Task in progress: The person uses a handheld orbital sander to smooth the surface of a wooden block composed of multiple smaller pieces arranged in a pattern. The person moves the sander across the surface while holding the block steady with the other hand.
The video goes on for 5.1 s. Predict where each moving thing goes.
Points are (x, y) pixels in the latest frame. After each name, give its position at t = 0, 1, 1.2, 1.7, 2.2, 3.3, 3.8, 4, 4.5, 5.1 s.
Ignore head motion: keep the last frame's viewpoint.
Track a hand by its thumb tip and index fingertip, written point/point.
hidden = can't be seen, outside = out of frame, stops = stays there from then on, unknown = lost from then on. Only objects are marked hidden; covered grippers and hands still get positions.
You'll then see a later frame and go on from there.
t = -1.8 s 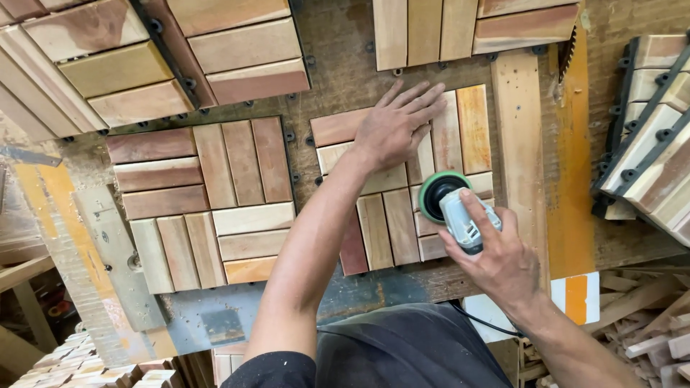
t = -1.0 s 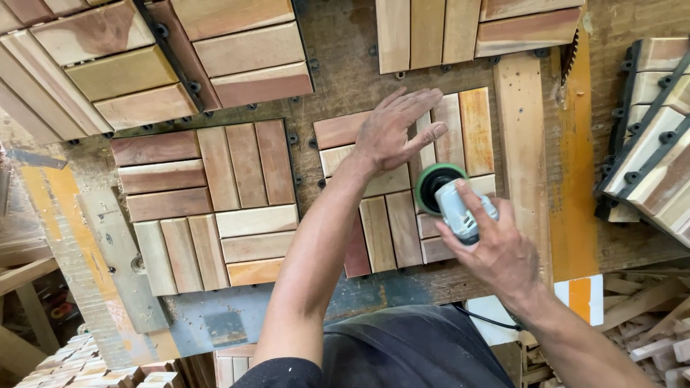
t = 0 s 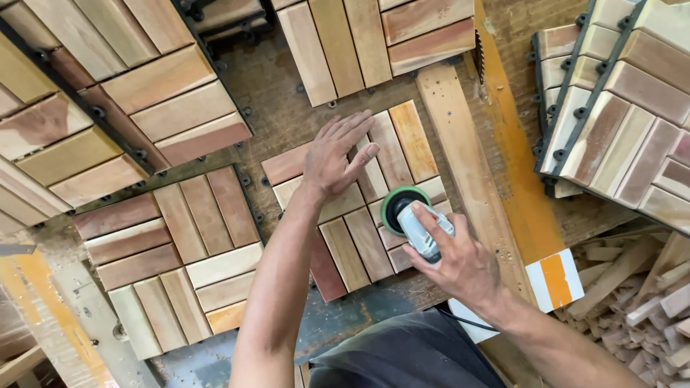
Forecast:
handheld sander with green pad: (425, 232) (444, 140) (434, 126) (373, 158) (456, 187) (465, 232) (431, 264) (463, 253) (458, 269) (485, 255)
left hand: (378, 150)/(374, 120) (370, 151)/(348, 118) (365, 179)/(340, 146) (342, 195)/(316, 167) (369, 167)/(360, 130) (399, 163)/(388, 119) stops
right hand: (410, 253)/(416, 211) (421, 157)/(439, 112) (411, 141)/(433, 94) (356, 174)/(361, 128) (434, 204)/(454, 154) (445, 251)/(465, 203) (409, 286)/(421, 242) (438, 272)/(459, 227) (434, 291)/(456, 246) (457, 279)/(482, 233)

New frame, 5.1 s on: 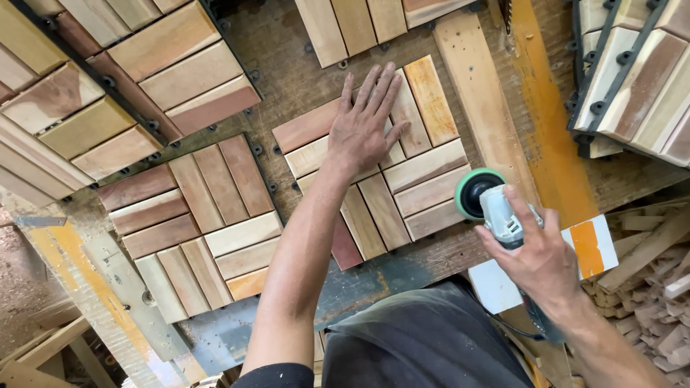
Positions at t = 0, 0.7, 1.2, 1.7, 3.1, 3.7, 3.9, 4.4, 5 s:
handheld sander with green pad: (507, 219) (507, 224) (504, 218) (487, 174) (456, 94) (452, 84) (451, 82) (444, 79) (434, 77)
left hand: (410, 123)/(400, 76) (409, 123)/(399, 76) (408, 123)/(398, 76) (407, 173)/(400, 134) (421, 204)/(399, 158) stops
right hand: (476, 245)/(504, 195) (482, 245)/(511, 197) (477, 241)/(507, 192) (460, 193)/(485, 144) (430, 113)/(453, 55) (426, 102)/(450, 44) (424, 99)/(449, 40) (417, 97)/(441, 37) (410, 98)/(432, 36)

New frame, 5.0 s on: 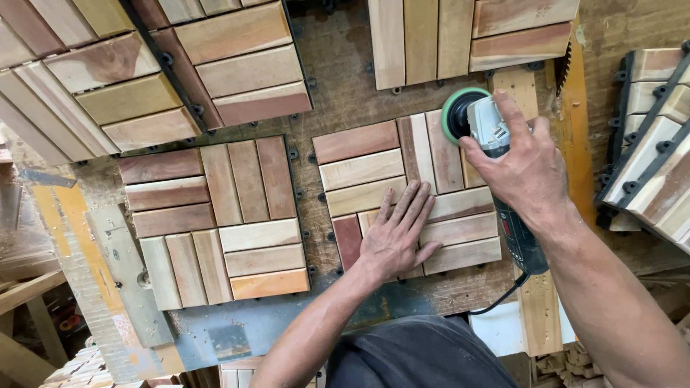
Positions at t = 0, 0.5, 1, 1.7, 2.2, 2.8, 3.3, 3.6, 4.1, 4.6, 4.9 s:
handheld sander with green pad: (492, 129) (486, 129) (463, 134) (456, 139) (483, 139) (511, 142) (510, 172) (505, 138) (453, 145) (462, 193) (491, 207)
left hand: (443, 242)/(433, 194) (443, 243)/(433, 195) (442, 242)/(433, 195) (387, 161)/(369, 121) (408, 140)/(400, 104) (412, 136)/(413, 111) (429, 143)/(442, 124) (409, 154)/(407, 117) (376, 146)/(379, 114) (379, 145)/(382, 118) (381, 144)/(382, 119)
right hand: (463, 144)/(498, 90) (458, 145)/(490, 91) (437, 151)/(464, 97) (431, 157)/(454, 103) (455, 154)/(483, 102) (484, 153)/(518, 103) (483, 185)/(518, 134) (478, 149)/(513, 98) (427, 163)/(451, 112) (435, 214)/(455, 161) (465, 229)/(486, 176)

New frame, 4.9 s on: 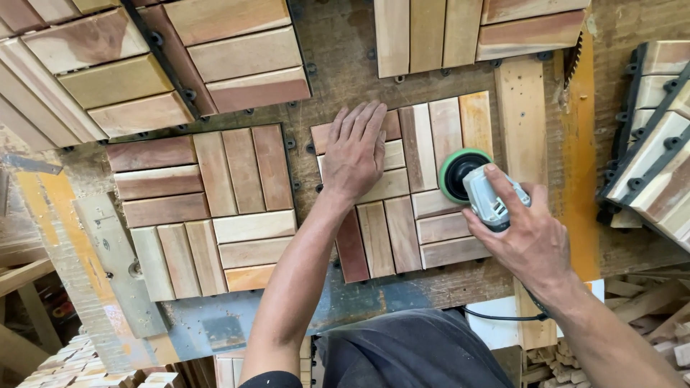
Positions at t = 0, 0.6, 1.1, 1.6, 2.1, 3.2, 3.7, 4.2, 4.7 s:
handheld sander with green pad: (494, 200) (490, 154) (468, 229) (457, 260) (426, 265) (428, 214) (431, 284) (419, 249) (434, 184)
left hand: (382, 133)/(384, 106) (382, 132)/(383, 107) (375, 128)/(374, 108) (376, 130)/(373, 111) (347, 124)/(346, 105) (342, 125)/(343, 117) stops
right hand: (466, 222)/(490, 168) (458, 169)/(482, 122) (447, 239)/(455, 203) (436, 276)/(441, 238) (410, 273)/(402, 245) (408, 235)/(408, 191) (417, 301)/(407, 270) (405, 267)/(396, 231) (414, 203)/(419, 156)

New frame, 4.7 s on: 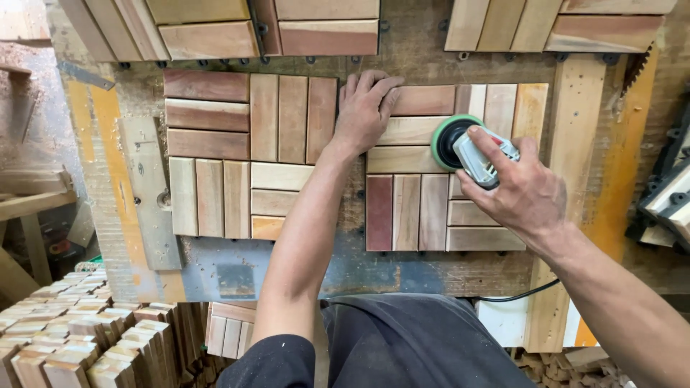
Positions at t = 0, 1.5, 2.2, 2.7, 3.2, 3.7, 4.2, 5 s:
handheld sander with green pad: (485, 160) (498, 256) (487, 167) (449, 244) (460, 188) (441, 231) (412, 253) (401, 228)
left hand: (397, 92)/(401, 80) (413, 298)/(429, 255) (420, 281)/(421, 259) (411, 226)/(407, 202) (404, 145)/(412, 113) (414, 128)/(421, 92) (407, 121)/(415, 90) (398, 93)/(414, 87)
right hand: (459, 178)/(475, 129) (467, 272)/(490, 229) (460, 177)/(474, 138) (431, 263)/(432, 222) (436, 208)/(447, 158) (420, 248)/(423, 207) (391, 270)/(395, 229) (389, 249)/(383, 209)

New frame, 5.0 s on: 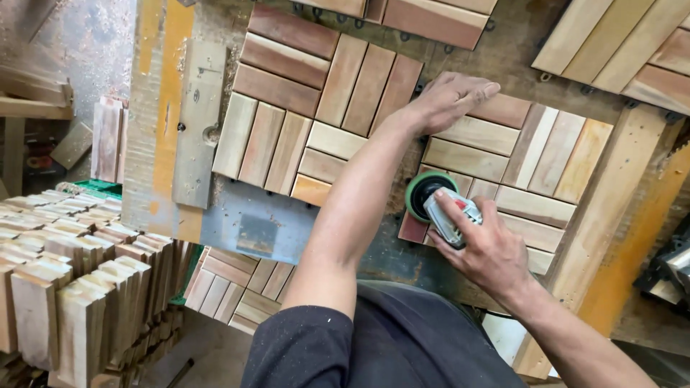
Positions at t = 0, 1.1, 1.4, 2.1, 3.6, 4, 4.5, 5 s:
handheld sander with green pad: (454, 219) (470, 186) (499, 166) (583, 181) (540, 182) (531, 184) (458, 151) (452, 233)
left hand: (491, 87)/(497, 88) (498, 82)/(495, 80) (497, 77)/(494, 78) (489, 104)/(495, 85) (570, 249)/(506, 176) (543, 225)/(517, 155) (469, 193)/(448, 121) (449, 265)/(445, 202)
right hand: (434, 236)/(441, 195) (445, 206)/(457, 158) (469, 184)/(492, 136) (547, 191)/(587, 151) (512, 176)/(557, 152) (527, 176)/(556, 148) (530, 206)/(574, 182) (545, 204)/(576, 179)

